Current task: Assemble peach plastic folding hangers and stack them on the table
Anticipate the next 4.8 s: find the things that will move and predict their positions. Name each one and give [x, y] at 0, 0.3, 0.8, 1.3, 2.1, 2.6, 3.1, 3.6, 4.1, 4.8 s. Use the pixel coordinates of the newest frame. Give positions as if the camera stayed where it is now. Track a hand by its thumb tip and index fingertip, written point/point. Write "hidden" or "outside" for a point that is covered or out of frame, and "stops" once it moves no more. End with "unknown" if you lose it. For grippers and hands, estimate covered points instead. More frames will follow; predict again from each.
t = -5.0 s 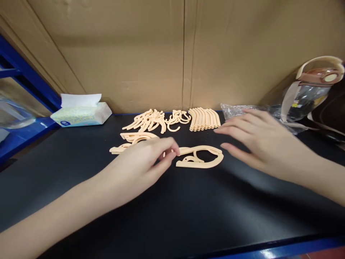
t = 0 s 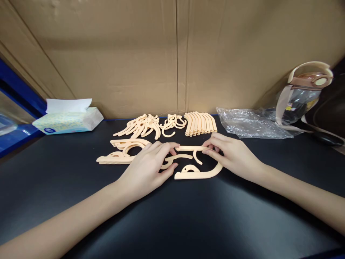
peach folding hanger body with hook: [202, 162] [202, 162] [203, 163] [203, 171] [197, 165] [192, 164] [182, 148] [181, 151] [183, 161] [183, 164]
peach hanger extension arm: [176, 158] [176, 158] [176, 158] [176, 158] [176, 158] [176, 158] [176, 158] [209, 155] [219, 154] [215, 158]
left hand: [175, 162]/[179, 150] [175, 163]/[179, 150] [178, 164]/[177, 160] [185, 183]/[189, 173] [180, 163]/[175, 160] [198, 193]/[188, 148] [175, 162]/[176, 134] [179, 164]/[177, 138] [180, 174]/[185, 149] [177, 177]/[186, 155]
right hand: [204, 150]/[203, 151] [207, 147]/[208, 149] [207, 149]/[207, 150] [205, 160]/[196, 151] [198, 173]/[198, 163] [197, 169]/[184, 165] [201, 174]/[188, 159] [203, 160]/[201, 153] [223, 148]/[214, 151] [203, 169]/[194, 153]

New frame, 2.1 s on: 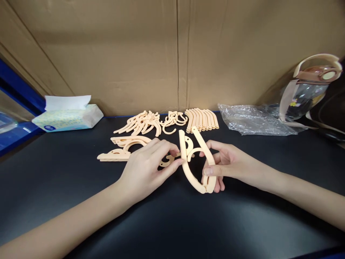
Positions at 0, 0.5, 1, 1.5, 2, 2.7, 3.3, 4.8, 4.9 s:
peach folding hanger body with hook: [198, 163] [194, 161] [183, 145] [182, 148] [184, 158] [184, 161] [178, 163] [183, 164] [183, 164]
peach hanger extension arm: [171, 158] [171, 158] [171, 158] [210, 153] [221, 151] [216, 155] [216, 155] [218, 160] [217, 160]
left hand: [181, 161]/[176, 157] [199, 190]/[190, 146] [176, 159]/[177, 131] [180, 161]/[178, 135] [182, 172]/[186, 146] [178, 174]/[187, 152] [188, 174]/[190, 156] [191, 176]/[188, 173] [191, 176]/[188, 173]
right hand: [199, 171]/[199, 160] [198, 166]/[185, 162] [203, 171]/[189, 156] [204, 157]/[203, 151] [225, 145]/[215, 149] [204, 166]/[195, 150] [199, 166]/[191, 153] [208, 163]/[210, 164] [206, 164]/[208, 164]

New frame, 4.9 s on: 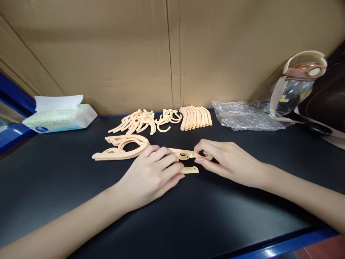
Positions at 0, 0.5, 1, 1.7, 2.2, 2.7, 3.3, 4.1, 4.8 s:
peach hanger extension arm: [207, 155] [208, 154] [207, 152] [198, 152] [198, 156] [200, 157] stops
left hand: [183, 172]/[181, 169] [184, 175]/[177, 173] [184, 176]/[177, 168] [180, 173]/[180, 174] [180, 168]/[174, 173] [179, 167]/[175, 173] [179, 168]/[178, 173] [181, 168]/[179, 169] [181, 169]/[179, 167]
right hand: [197, 159]/[199, 159] [199, 158]/[198, 157] [198, 156]/[202, 156] [199, 151]/[199, 157] [197, 154]/[205, 163] [194, 165]/[203, 165] [194, 164]/[201, 165] [192, 163]/[206, 166] [192, 164]/[209, 168]

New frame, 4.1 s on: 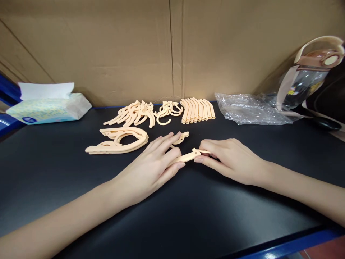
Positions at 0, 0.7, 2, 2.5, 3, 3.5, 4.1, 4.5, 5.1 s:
peach folding hanger body with hook: [174, 150] [174, 151] [177, 152] [178, 152] [178, 153] [178, 154] [176, 154] [175, 156] [178, 160]
peach hanger extension arm: [204, 152] [204, 153] [205, 157] [206, 157] [206, 158] [207, 159] [211, 159] [209, 156] [204, 149]
left hand: [182, 163]/[179, 164] [182, 164]/[180, 162] [182, 165]/[180, 166] [182, 165]/[179, 167] [182, 166]/[180, 166] [182, 166]/[182, 165] [184, 167]/[180, 163] [184, 167]/[182, 152] [190, 180]/[182, 141]
right hand: [194, 158]/[209, 161] [194, 159]/[212, 163] [196, 159]/[211, 158] [196, 159]/[211, 158] [197, 160]/[210, 158] [197, 160]/[212, 159] [200, 164]/[212, 162] [208, 168]/[210, 169] [214, 162]/[210, 166]

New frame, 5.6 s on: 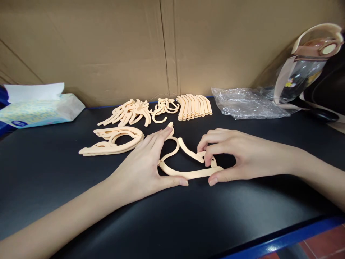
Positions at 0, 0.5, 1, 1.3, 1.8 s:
peach hanger extension arm: [197, 155] [193, 163] [192, 165] [199, 165] [200, 164]
right hand: [209, 183]/[215, 171] [207, 182]/[211, 172] [207, 179]/[212, 174] [208, 175]/[215, 174] [207, 177]/[210, 165]

